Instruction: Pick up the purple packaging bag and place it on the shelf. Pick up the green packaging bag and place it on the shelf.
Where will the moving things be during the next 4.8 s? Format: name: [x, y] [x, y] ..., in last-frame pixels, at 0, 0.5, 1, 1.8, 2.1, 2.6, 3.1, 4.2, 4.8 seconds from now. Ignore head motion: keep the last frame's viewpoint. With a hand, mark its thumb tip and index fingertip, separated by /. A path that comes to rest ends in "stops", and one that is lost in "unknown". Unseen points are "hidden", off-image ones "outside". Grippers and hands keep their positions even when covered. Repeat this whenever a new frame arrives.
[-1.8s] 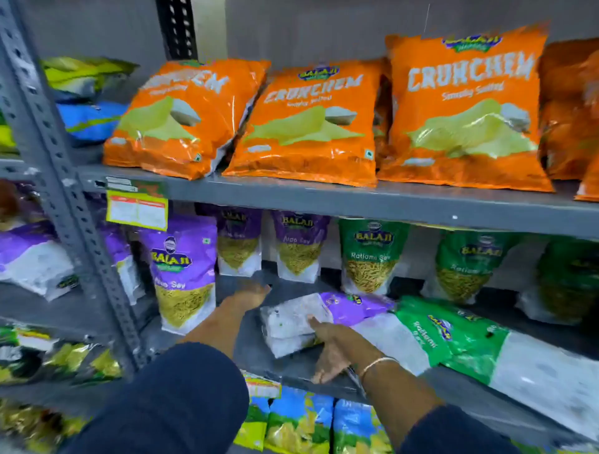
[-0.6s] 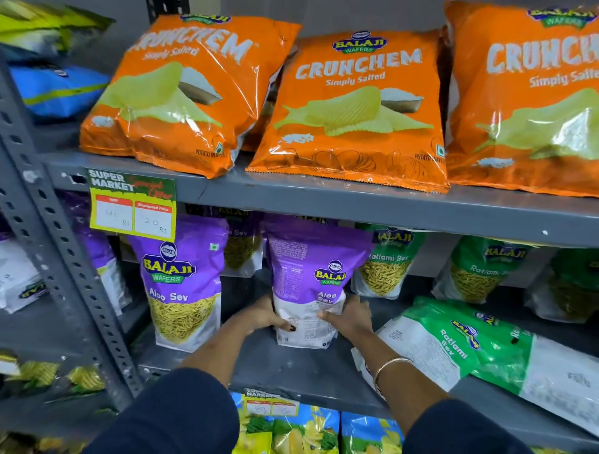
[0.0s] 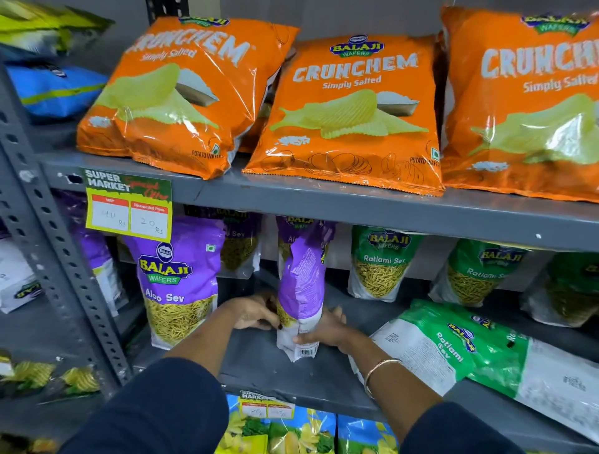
green Ratlami Sev pouch: [428, 348] [428, 348] [428, 348] [418, 356] [415, 340] [398, 303] [402, 320] [400, 315] [395, 313]
green Ratlami Sev pouch: [541, 374] [541, 374] [541, 374] [541, 374] [541, 374] [541, 374] [541, 374] [541, 374] [514, 370]
left hand: [276, 332]/[286, 310] [286, 317]/[271, 285] [293, 319]/[268, 289] [388, 333]/[363, 332] [390, 348]/[373, 333] [364, 341]/[362, 308] [391, 360]/[387, 317] [375, 351]/[368, 325] [496, 380]/[460, 392]
right hand: [291, 345]/[310, 306] [307, 327]/[320, 297] [317, 321]/[323, 293] [420, 351]/[408, 370] [410, 347]/[419, 356] [405, 338]/[420, 317] [413, 368]/[410, 332] [417, 352]/[430, 321] [544, 325]/[533, 311]

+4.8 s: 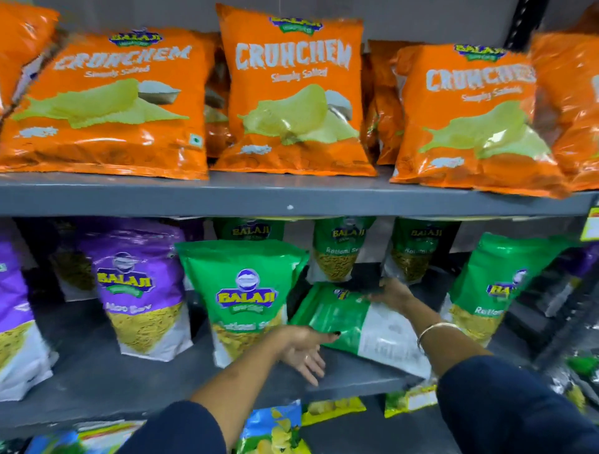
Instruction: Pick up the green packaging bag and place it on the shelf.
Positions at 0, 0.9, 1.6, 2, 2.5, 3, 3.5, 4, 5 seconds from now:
green Ratlami Sev pouch: [363, 328] [364, 287] [355, 287] [359, 285] [357, 287] [354, 287] [378, 289] [384, 294] [403, 296]
left hand: [337, 340]/[319, 359] [353, 295]/[330, 274] [349, 306]/[322, 283] [360, 317]/[329, 280] [351, 315]/[329, 289] [343, 325]/[322, 292] [375, 335]/[346, 296] [383, 342]/[348, 303] [242, 347]/[220, 312]
right hand: [377, 284]/[373, 274] [370, 307]/[361, 287] [378, 334]/[360, 301] [372, 324]/[366, 296] [369, 321]/[360, 298] [366, 320]/[362, 297] [391, 329]/[388, 299] [400, 335]/[395, 306] [269, 337]/[280, 301]

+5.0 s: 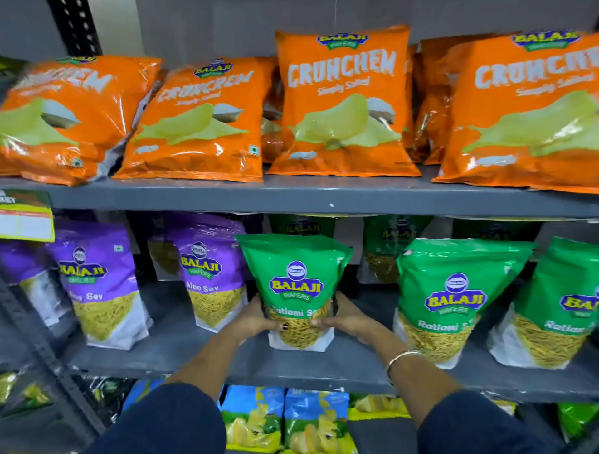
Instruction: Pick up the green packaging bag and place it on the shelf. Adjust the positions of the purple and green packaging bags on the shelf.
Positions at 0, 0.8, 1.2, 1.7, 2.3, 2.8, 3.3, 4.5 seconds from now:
purple Aloo Sev pouch: [211, 274] [211, 274] [211, 274] [211, 274] [196, 285] [185, 287] [203, 284] [194, 288]
green Ratlami Sev pouch: [297, 291] [301, 298] [307, 297] stops
left hand: [286, 332]/[269, 299] [306, 341]/[283, 304] [308, 339]/[285, 308] [218, 327]/[203, 325] [192, 325]/[186, 293] [192, 323]/[182, 297] [195, 341]/[184, 308] [299, 357]/[278, 318]
right hand: [310, 326]/[323, 295] [327, 282]/[331, 267] [317, 340]/[328, 315] [249, 349]/[254, 350] [196, 298]/[206, 279] [184, 231]/[191, 227] [200, 343]/[230, 310] [318, 353]/[345, 328]

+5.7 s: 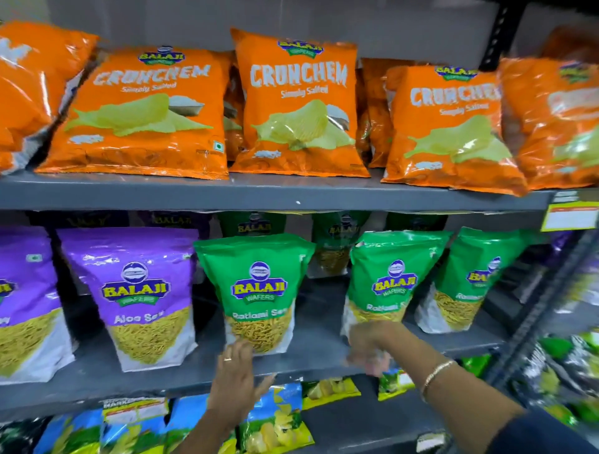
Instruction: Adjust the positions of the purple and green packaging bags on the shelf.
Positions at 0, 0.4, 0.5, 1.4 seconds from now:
green Ratlami Sev pouch: [388, 286] [381, 288] [369, 284] [376, 283]
left hand: [282, 364]/[259, 352] [376, 331]/[345, 302] [374, 328]/[339, 298] [368, 325]/[329, 293]
right hand: [351, 359]/[369, 359] [390, 326]/[397, 296] [383, 324]/[386, 293] [405, 242]/[416, 221]

